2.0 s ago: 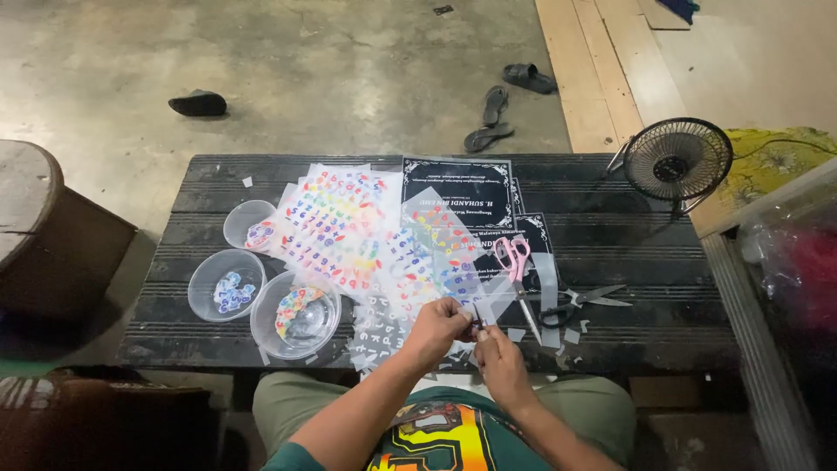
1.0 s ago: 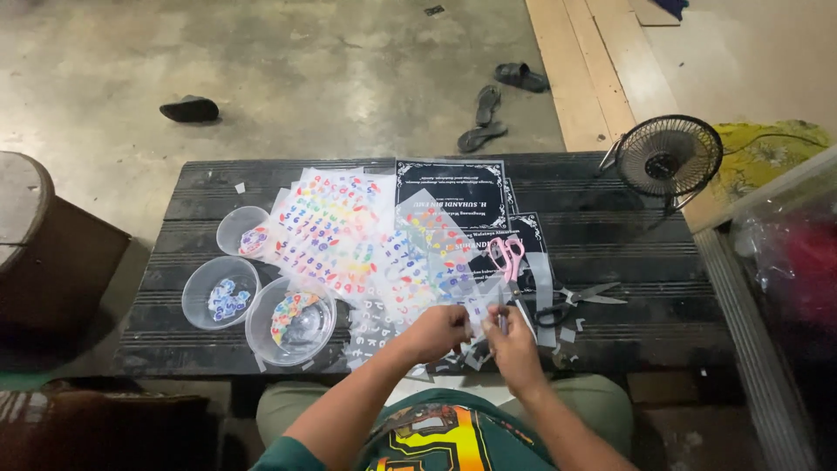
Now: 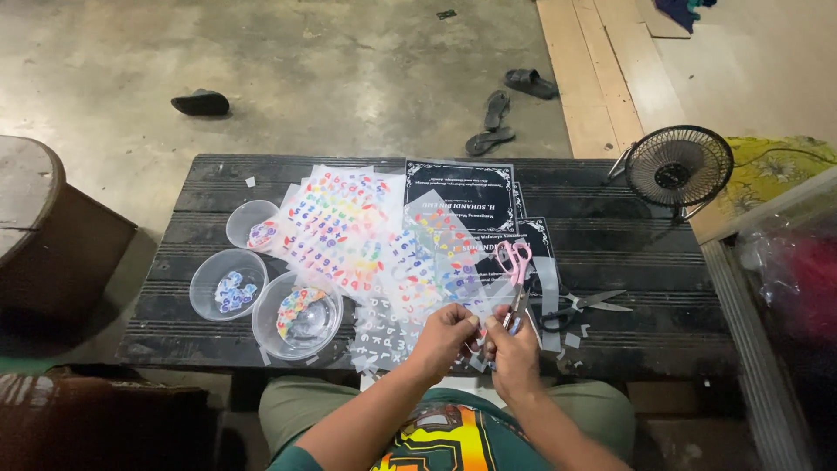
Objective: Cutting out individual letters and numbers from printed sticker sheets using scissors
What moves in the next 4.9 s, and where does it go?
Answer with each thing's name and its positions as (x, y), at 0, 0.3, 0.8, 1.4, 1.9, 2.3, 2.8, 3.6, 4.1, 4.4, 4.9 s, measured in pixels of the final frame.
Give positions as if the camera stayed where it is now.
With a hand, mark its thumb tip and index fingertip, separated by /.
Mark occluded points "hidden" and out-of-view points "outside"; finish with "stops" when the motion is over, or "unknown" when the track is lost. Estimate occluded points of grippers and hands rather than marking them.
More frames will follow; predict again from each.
small dark thread snips: (511, 317) (514, 318) (505, 316) (494, 319) (478, 325) (473, 333) (482, 360) (475, 333) stops
small letter sticker piece: (480, 326) (474, 321) (479, 320) (472, 332) (450, 307) (426, 326) (431, 340) (469, 329) stops
left hand: (477, 317)/(475, 325) (468, 313)/(465, 320) (475, 327)/(478, 321) (469, 338)/(469, 328) (450, 301)/(445, 308) (421, 315)/(418, 316) (428, 340)/(423, 339) (469, 326)/(463, 330) (463, 312)/(457, 319) stops
right hand: (489, 319)/(496, 314) (491, 323)/(496, 315) (483, 329)/(490, 316) (478, 339)/(481, 317) (483, 333)/(463, 330) (477, 336)/(462, 339) (481, 343)/(467, 345) (480, 340)/(478, 357) (481, 342)/(468, 349) (479, 341)/(477, 358) (481, 340)/(481, 361)

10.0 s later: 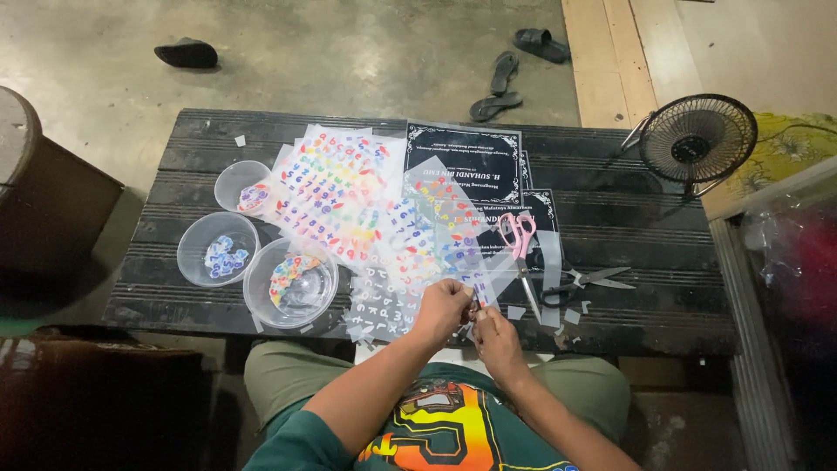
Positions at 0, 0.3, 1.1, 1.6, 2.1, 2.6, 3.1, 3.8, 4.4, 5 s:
small dark thread snips: (477, 304) (477, 303) (478, 303) (477, 304) (478, 304) (478, 303) (477, 301) (479, 315) (481, 294) (498, 295)
small letter sticker piece: (471, 297) (471, 297) (470, 295) (469, 294) (470, 295) (471, 296) (472, 293) (464, 291) (463, 301) (435, 303)
left hand: (469, 294)/(472, 300) (469, 292)/(472, 299) (466, 289)/(470, 298) (464, 288)/(469, 298) (467, 290)/(471, 299) (467, 292)/(472, 301) (470, 290)/(474, 298) (458, 288)/(451, 289) (456, 291)/(454, 300) (432, 295)/(432, 299)
right hand: (481, 314)/(473, 332) (483, 313)/(476, 332) (482, 313)/(476, 330) (482, 314)/(475, 332) (483, 313)/(476, 331) (484, 312)/(475, 330) (482, 311)/(476, 331) (483, 313)/(471, 323) (471, 305)/(477, 296) (480, 306)/(481, 301)

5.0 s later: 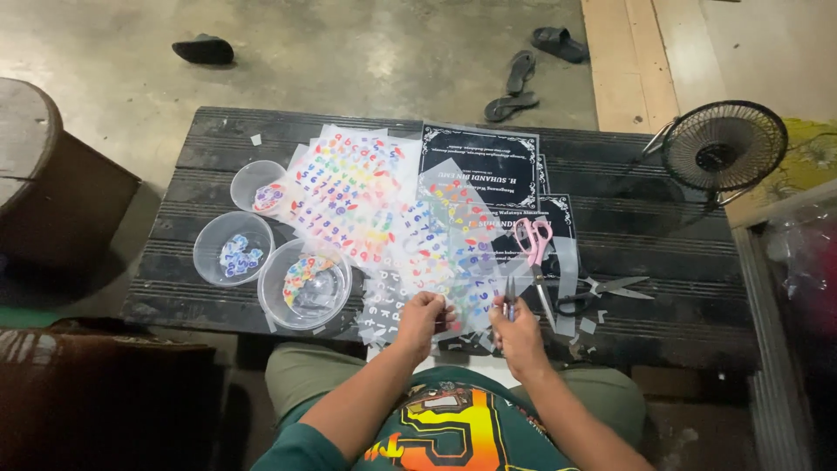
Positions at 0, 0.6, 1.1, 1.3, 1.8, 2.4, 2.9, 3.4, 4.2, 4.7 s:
small dark thread snips: (510, 302) (510, 308) (498, 308) (494, 311) (499, 300) (483, 307) stops
small letter sticker piece: (446, 307) (428, 303) (392, 293) (466, 314) (473, 311) (470, 298) (473, 299) stops
left hand: (443, 299)/(443, 303) (425, 299)/(423, 299) (403, 297)/(387, 290) (458, 307)/(460, 308) (468, 306)/(469, 311) (470, 294)/(472, 300) (471, 289)/(473, 295) (477, 295)/(477, 299) stops
right hand: (491, 313)/(493, 307) (491, 321)/(494, 314) (480, 325)/(484, 314) (476, 324)/(482, 313) (484, 315)/(484, 309) (491, 307)/(473, 318) (489, 315)/(479, 339) (489, 316)/(480, 341) (493, 321)/(478, 330) (493, 319)/(478, 333)

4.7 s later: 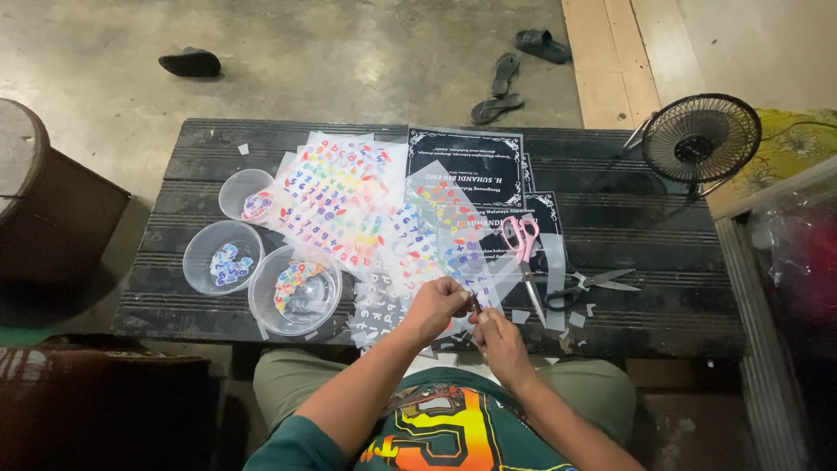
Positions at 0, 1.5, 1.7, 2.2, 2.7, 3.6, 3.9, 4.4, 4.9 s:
small dark thread snips: (476, 306) (519, 320) (529, 322) (532, 320) (527, 318) hidden hidden (498, 307) (535, 299)
translucent rainbow letter and number sheet: (446, 267) (446, 267) (446, 267) (446, 267) (446, 267) (446, 267) (446, 267) (446, 267) (476, 268)
left hand: (465, 295)/(465, 300) (417, 294)/(417, 304) (352, 288)/(352, 302) (260, 283)/(268, 288) (259, 282)/(265, 284) (273, 279)/(279, 286) (279, 283)/(287, 288) stops
right hand: (484, 316)/(470, 331) (530, 321)/(518, 317) (539, 325)/(527, 322) (538, 322)/(526, 324) (536, 322)/(523, 327) (517, 326)/(515, 311) (516, 329)/(513, 313) (493, 314)/(511, 302) (524, 316)/(523, 320)

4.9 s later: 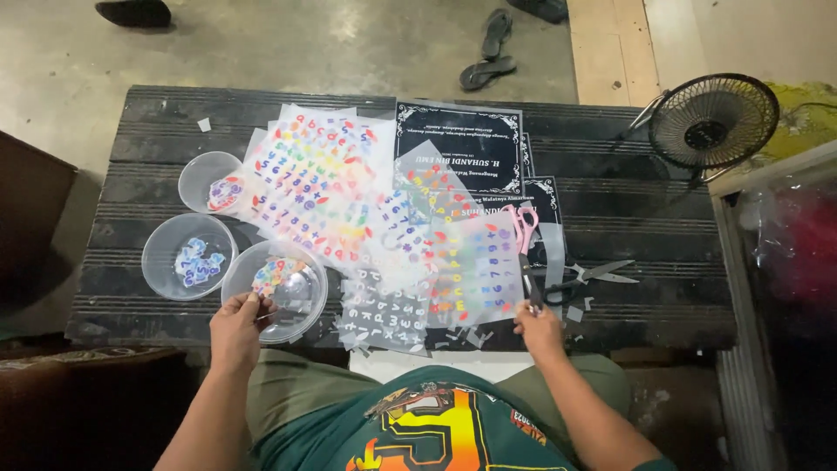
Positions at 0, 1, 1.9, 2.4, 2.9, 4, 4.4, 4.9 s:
small dark thread snips: (530, 293) (534, 329) (541, 328) (549, 306) stops
left hand: (255, 293)/(262, 297) (258, 296)/(262, 296) (265, 292)/(268, 300) (280, 300)/(273, 310) (277, 304)/(271, 308) (280, 297)/(282, 289) (283, 298)/(283, 285) (264, 293)/(275, 285)
right hand: (518, 311)/(517, 314) (522, 315)/(521, 304) (530, 310)/(525, 303) (533, 311)/(535, 302) (523, 311)/(519, 304) (532, 315)/(529, 310) stops

